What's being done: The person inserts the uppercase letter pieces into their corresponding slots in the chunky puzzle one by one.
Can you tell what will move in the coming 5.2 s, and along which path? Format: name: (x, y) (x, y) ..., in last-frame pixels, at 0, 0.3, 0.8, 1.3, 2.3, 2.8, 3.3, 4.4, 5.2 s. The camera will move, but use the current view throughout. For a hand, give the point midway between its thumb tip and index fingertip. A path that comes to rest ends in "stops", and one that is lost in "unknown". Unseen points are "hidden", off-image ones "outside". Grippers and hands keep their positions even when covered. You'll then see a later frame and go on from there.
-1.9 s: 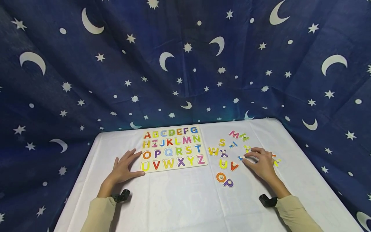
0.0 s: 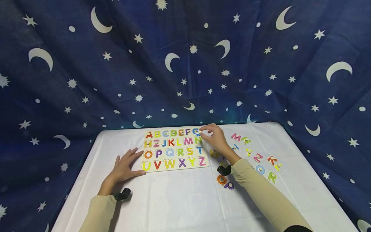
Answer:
blue letter J piece: (198, 133) (185, 134) (167, 140) (164, 142) stops
right hand: (201, 132) (185, 133) (169, 139) (166, 142) (165, 143) (165, 141) (189, 139) (263, 149) (273, 160)

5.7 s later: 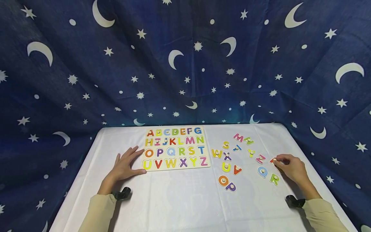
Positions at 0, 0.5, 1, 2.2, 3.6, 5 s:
red letter K piece: (274, 160) (273, 156) (251, 139) (185, 136) (172, 140) (172, 142)
right hand: (278, 162) (276, 157) (254, 140) (186, 137) (171, 142) (186, 137)

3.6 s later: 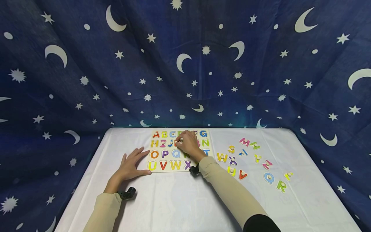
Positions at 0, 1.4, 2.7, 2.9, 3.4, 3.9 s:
right hand: (177, 143) (191, 139) (279, 158) (287, 168) (292, 176) (294, 176)

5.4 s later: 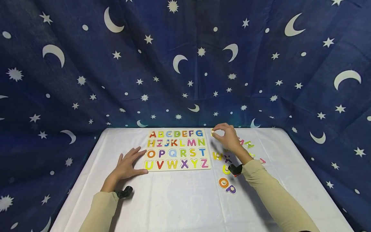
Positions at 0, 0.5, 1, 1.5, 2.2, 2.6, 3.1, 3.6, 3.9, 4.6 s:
yellow letter L piece: (213, 133) (190, 136) (182, 141) stops
right hand: (214, 133) (190, 135) (182, 141) (181, 143) (181, 143) (181, 142) (207, 133) (239, 134) (243, 139) (243, 141)

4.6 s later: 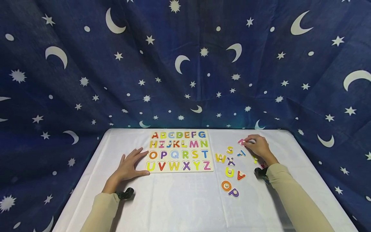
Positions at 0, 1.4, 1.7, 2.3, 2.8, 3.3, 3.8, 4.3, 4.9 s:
pink letter M piece: (242, 142) (199, 139) (194, 142) stops
green letter N piece: (253, 147) (253, 147) (253, 147) (253, 147) (253, 147) (253, 146) (253, 146) (253, 146) (240, 139)
right hand: (246, 143) (201, 138) (196, 142) (194, 144) (196, 142) (232, 138) (256, 146) (256, 147) (243, 140)

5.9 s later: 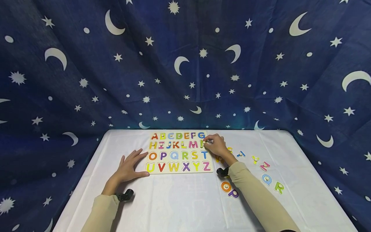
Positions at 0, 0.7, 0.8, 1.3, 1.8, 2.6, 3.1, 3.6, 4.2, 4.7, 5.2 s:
orange letter O piece: (226, 186) (226, 186) (226, 186) (226, 186) (226, 186) (226, 186) (226, 186) (221, 183) (179, 160) (159, 155) (153, 156)
right hand: (205, 143) (204, 144) (204, 144) (207, 143) (219, 155) (227, 186) (227, 188) (222, 184) (179, 161) (160, 155) (153, 155)

